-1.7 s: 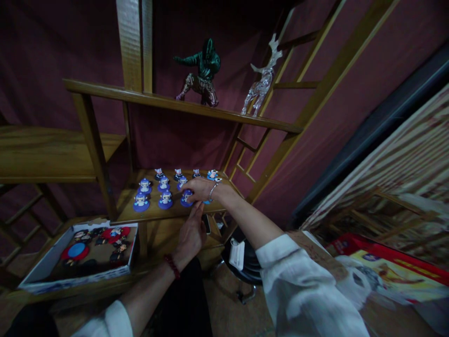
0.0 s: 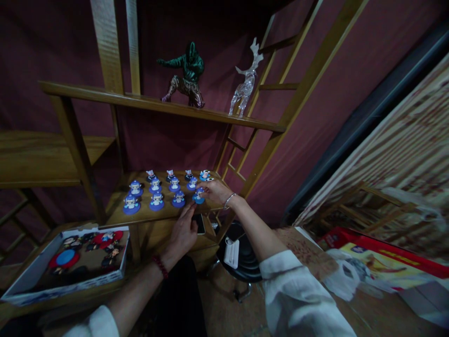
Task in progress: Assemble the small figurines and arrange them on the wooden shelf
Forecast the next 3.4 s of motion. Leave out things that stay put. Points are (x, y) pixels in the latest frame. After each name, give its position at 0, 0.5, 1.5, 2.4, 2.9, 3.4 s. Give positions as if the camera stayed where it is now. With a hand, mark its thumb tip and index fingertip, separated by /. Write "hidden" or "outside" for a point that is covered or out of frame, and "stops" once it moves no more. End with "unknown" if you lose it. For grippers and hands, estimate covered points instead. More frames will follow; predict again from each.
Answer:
right hand: (200, 196)/(195, 190) (201, 196)/(195, 192) (202, 196)/(196, 193) (168, 224)/(163, 222) (103, 266)/(98, 267) (99, 274)/(95, 269)

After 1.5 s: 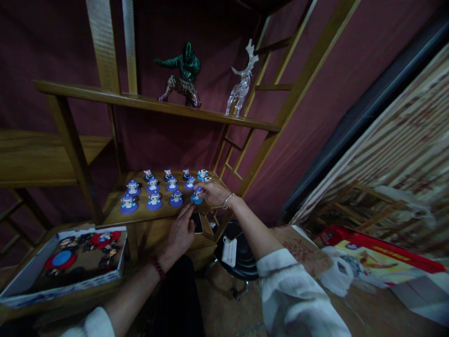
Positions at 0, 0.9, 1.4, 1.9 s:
right hand: (199, 195)/(193, 192) (166, 223)/(160, 221) (100, 266)/(95, 266) (96, 274)/(92, 269)

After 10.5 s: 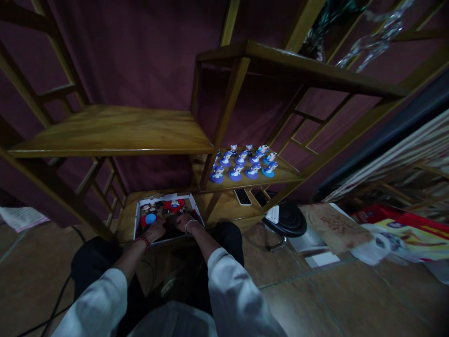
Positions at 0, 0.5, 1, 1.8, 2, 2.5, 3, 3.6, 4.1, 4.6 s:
right hand: (178, 227)/(176, 227) (178, 223)/(175, 223) (179, 218)/(174, 217) (177, 220)/(174, 218) (176, 220)/(175, 218) (177, 218)/(174, 217) (168, 228)/(167, 217) (168, 229)/(169, 217) (170, 228)/(169, 217) (171, 224)/(169, 214)

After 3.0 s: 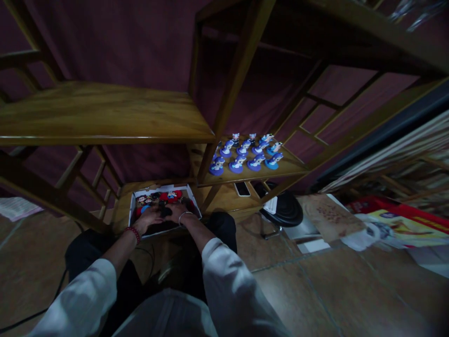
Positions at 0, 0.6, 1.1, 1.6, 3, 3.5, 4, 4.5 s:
blue round figurine base: (145, 209) (145, 209) (151, 209) hidden hidden hidden (155, 217) (156, 215)
left hand: (165, 213)/(164, 209) (160, 211)/(164, 208) (149, 213)/(151, 204) unknown

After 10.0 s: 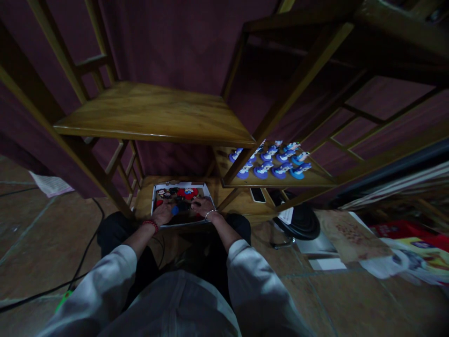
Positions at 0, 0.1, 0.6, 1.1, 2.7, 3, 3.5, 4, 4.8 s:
left hand: (172, 215)/(177, 207) (173, 214)/(176, 207) (177, 211)/(178, 202) (177, 209)/(181, 207) (175, 205)/(178, 203) (176, 206)/(179, 204) (174, 207)/(179, 205) (174, 203)/(179, 202) (169, 202)/(168, 197)
right hand: (192, 205)/(191, 204) (191, 203)/(188, 203) (185, 204)/(184, 203) (183, 207)/(183, 205) (213, 323)/(202, 321) (210, 316)/(213, 315) (184, 212)/(182, 212) (188, 208)/(186, 202) (190, 210)/(188, 208)

